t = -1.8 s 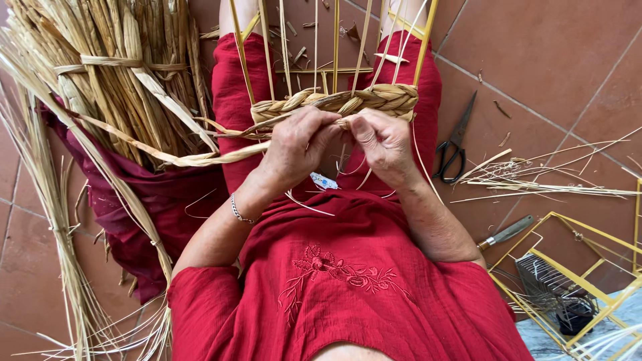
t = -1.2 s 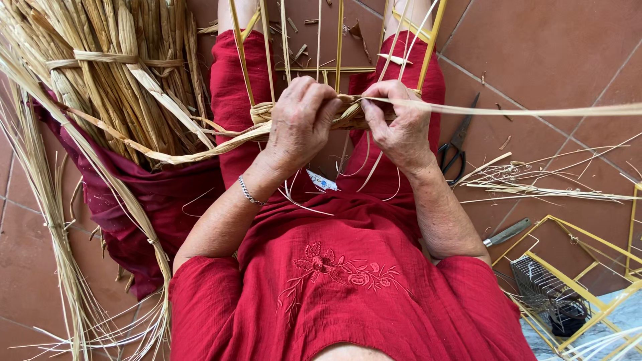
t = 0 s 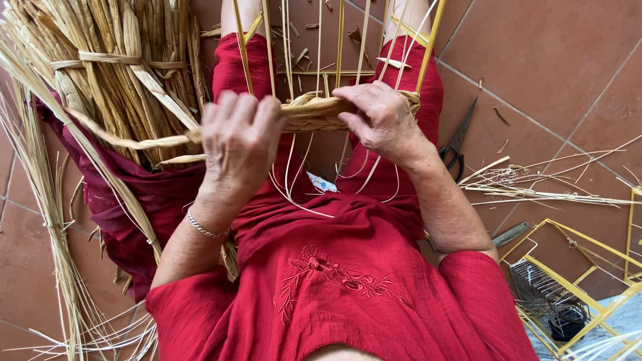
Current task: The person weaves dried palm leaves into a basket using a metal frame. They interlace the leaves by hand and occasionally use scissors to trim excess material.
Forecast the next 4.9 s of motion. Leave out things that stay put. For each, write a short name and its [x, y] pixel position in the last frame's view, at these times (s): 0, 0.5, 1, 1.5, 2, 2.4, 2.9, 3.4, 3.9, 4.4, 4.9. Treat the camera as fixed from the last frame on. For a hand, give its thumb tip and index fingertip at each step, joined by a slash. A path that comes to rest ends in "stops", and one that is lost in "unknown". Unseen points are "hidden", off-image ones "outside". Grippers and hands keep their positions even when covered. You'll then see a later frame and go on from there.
yellow metal frame with partly woven basket: [333, 84] [334, 79] [334, 84] [329, 83] [323, 76] [325, 76] [322, 74] [324, 71] [325, 71] stops
dried palm weaving strand with brown tip: [160, 141] [327, 21] [330, 34] [317, 35] [293, 51] [182, 101] [162, 86] [191, 116] stops
long pale dried palm weaving strand: [186, 159] [186, 159] [186, 159] [186, 159] [186, 159] [186, 159] [126, 129] [184, 73] [183, 67] [89, 20] [131, 122]
left hand: [286, 112]/[273, 109] [329, 66]/[337, 46] [322, 71]/[320, 56] [298, 93]/[296, 72] [275, 122]/[268, 115] [155, 100]/[159, 98] [246, 102]/[243, 102] [311, 59]/[301, 35] [264, 101]/[290, 99] [274, 76]/[275, 50] [291, 122]/[292, 100]
right hand: [343, 110]/[339, 91] [353, 76]/[355, 62] [344, 88]/[341, 66] [326, 88]/[333, 74] [319, 78]/[331, 48] [323, 77]/[336, 45] [320, 101]/[310, 81] [330, 89]/[324, 79] [317, 78]/[313, 70] [307, 90]/[310, 82] [310, 89]/[311, 80]

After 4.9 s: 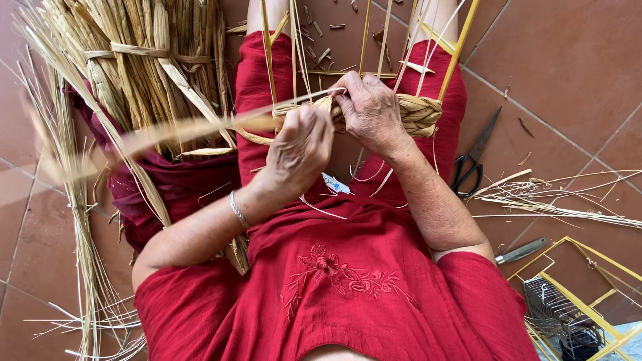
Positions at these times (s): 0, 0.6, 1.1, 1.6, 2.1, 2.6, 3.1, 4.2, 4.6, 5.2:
dried palm weaving strand with brown tip: [233, 126] [233, 126] [233, 126] [275, 106] [287, 38] [271, 78] [212, 122] [257, 137] stops
long pale dried palm weaving strand: [181, 130] [181, 122] [173, 96] [173, 96] [173, 96] [173, 96] [173, 96] [178, 105] [202, 77] [178, 113]
left hand: [316, 127]/[319, 105] [304, 105]/[299, 105] [105, 64]/[74, 55] [279, 116]/[271, 115] [320, 77]/[315, 72] [270, 93]/[307, 104] [292, 120]/[286, 97] [249, 91]/[241, 92] [311, 65]/[299, 41] [263, 99]/[256, 71]
right hand: [337, 95]/[339, 87] [339, 89]/[342, 85] [345, 85]/[348, 72] [336, 99]/[327, 83] [340, 94]/[334, 82] [331, 86]/[331, 80] [318, 92]/[325, 92] [313, 107]/[307, 89] [324, 91]/[321, 85] [306, 96]/[304, 94]

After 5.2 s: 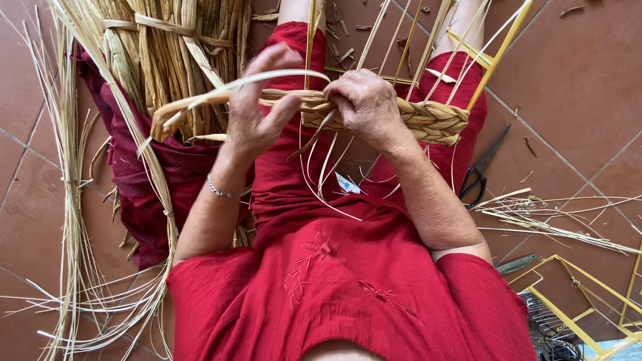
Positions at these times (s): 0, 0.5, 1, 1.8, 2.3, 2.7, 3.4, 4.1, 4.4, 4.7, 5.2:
yellow metal frame with partly woven basket: [388, 80] [388, 77] [390, 74] [398, 63] [397, 63] [397, 62] [398, 72] [399, 64] stops
dried palm weaving strand with brown tip: [313, 138] [313, 138] [291, 111] [295, 32] [297, 16] [307, 24] [249, 64] [322, 166] [374, 172] [370, 156] [371, 153]
long pale dried palm weaving strand: [216, 98] [241, 109] [233, 81] [202, 79] [202, 79] [202, 79] [202, 79] [202, 79] [202, 79] [220, 93] [222, 45]
left hand: [292, 93]/[286, 65] [273, 100]/[260, 97] [307, 125]/[295, 110] [312, 56]/[315, 53] [305, 73]/[313, 59] [302, 58]/[306, 48] [241, 45]/[267, 56] [344, 135]/[343, 128] [318, 147]/[313, 130] [298, 109]/[290, 98] [295, 71]/[292, 64]
right hand: [329, 96]/[328, 93] [334, 81]/[339, 83] [331, 83]/[319, 73] [332, 78]/[333, 70] [332, 65]/[333, 52] [326, 79]/[325, 70] [379, 92]/[378, 88] [326, 90]/[327, 102] [327, 90]/[332, 92] [331, 85]/[341, 86] [332, 84]/[342, 86]

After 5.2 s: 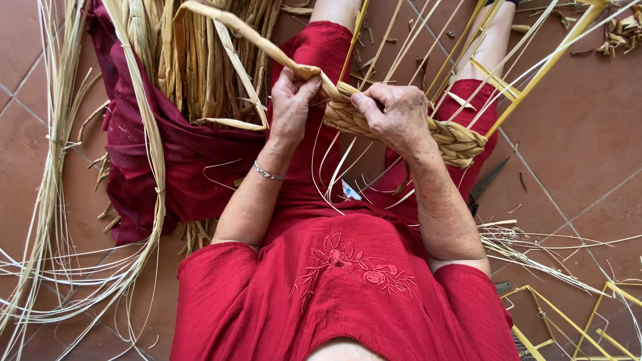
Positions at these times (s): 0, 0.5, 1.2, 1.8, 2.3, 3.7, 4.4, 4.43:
yellow metal frame with partly woven basket: [421, 88] [423, 79] [428, 80] [413, 103] [405, 112] [418, 90] [426, 88] [424, 89]
dried palm weaving strand with brown tip: [404, 180] [391, 154] [333, 99] [279, 63] [311, 57] [411, 61] hidden hidden
long pale dried palm weaving strand: [266, 45] [273, 31] [295, 32] [390, 110] [505, 183] [396, 124] hidden hidden
left hand: [316, 76]/[315, 68] [336, 86]/[350, 67] [343, 89]/[348, 80] [336, 93]/[331, 76] [330, 98]/[328, 85] [348, 86]/[343, 77] [354, 100]/[361, 83] [352, 101]/[361, 84]
right hand: [354, 97]/[362, 99] [365, 72]/[361, 62] [364, 86]/[370, 61] [402, 146]/[387, 122] [514, 184]/[515, 181] [401, 124]/[409, 116] [361, 105]/[358, 97] [365, 102]/[361, 91]

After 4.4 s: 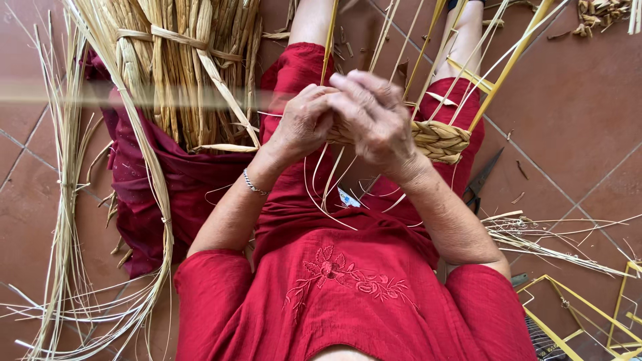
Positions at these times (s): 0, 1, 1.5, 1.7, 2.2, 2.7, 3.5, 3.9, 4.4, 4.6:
yellow metal frame with partly woven basket: [403, 88] [400, 99] [402, 97] [399, 97] [399, 100] [397, 100] [400, 106] [401, 108] stops
dried palm weaving strand with brown tip: hidden hidden hidden [381, 150] [376, 146] [377, 146] [386, 155] [373, 75] hidden hidden
long pale dried palm weaving strand: hidden [372, 116] [381, 103] [393, 102] [451, 128] [456, 136] [462, 154] [454, 189] hidden hidden
left hand: [337, 109]/[342, 91] [341, 91]/[351, 82] [353, 125]/[365, 102] [365, 132]/[354, 115] [338, 76]/[349, 93] [350, 109]/[348, 103] [355, 129]/[369, 112] [362, 100]/[358, 87] [373, 117]/[371, 110] [371, 109]/[366, 100]
right hand: [346, 108]/[339, 98] [367, 135]/[385, 123] [399, 95]/[402, 91] [409, 95]/[424, 97] [456, 140]/[468, 134] [386, 125]/[401, 114] [389, 123]/[393, 106] [379, 110]/[377, 102] [388, 114]/[414, 121] [391, 128]/[415, 140]

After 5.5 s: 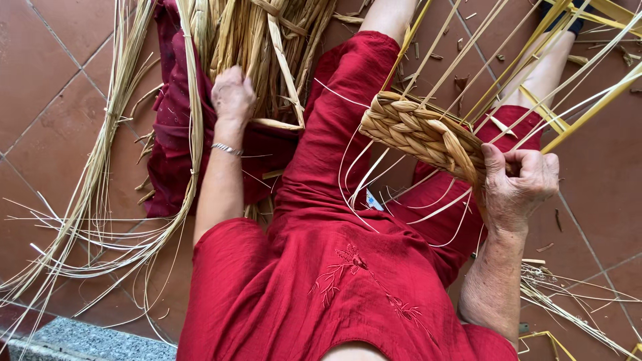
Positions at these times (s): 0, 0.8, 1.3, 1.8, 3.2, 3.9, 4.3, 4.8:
yellow metal frame with partly woven basket: [459, 98] [463, 100] [493, 137] stops
black scissors: [512, 245] [512, 245] [512, 245] [512, 245] [507, 234] stops
thick dried palm leaf: hidden [252, 46] [420, 173] [513, 216] [510, 175] [507, 187] [508, 206] [496, 206]
left hand: [252, 72]/[245, 75] [254, 55]/[252, 56] [391, 171]/[393, 166] [507, 221]/[513, 213] [511, 173]/[513, 172] [512, 179]/[508, 185] [526, 183]/[523, 181] [514, 184]/[507, 187]
right hand: [485, 155]/[504, 166] [492, 155]/[506, 162] [436, 194]/[449, 172] [592, 262]/[588, 239] [461, 235]/[517, 225] [453, 240]/[506, 229] [463, 238]/[510, 228] [461, 238]/[509, 224]

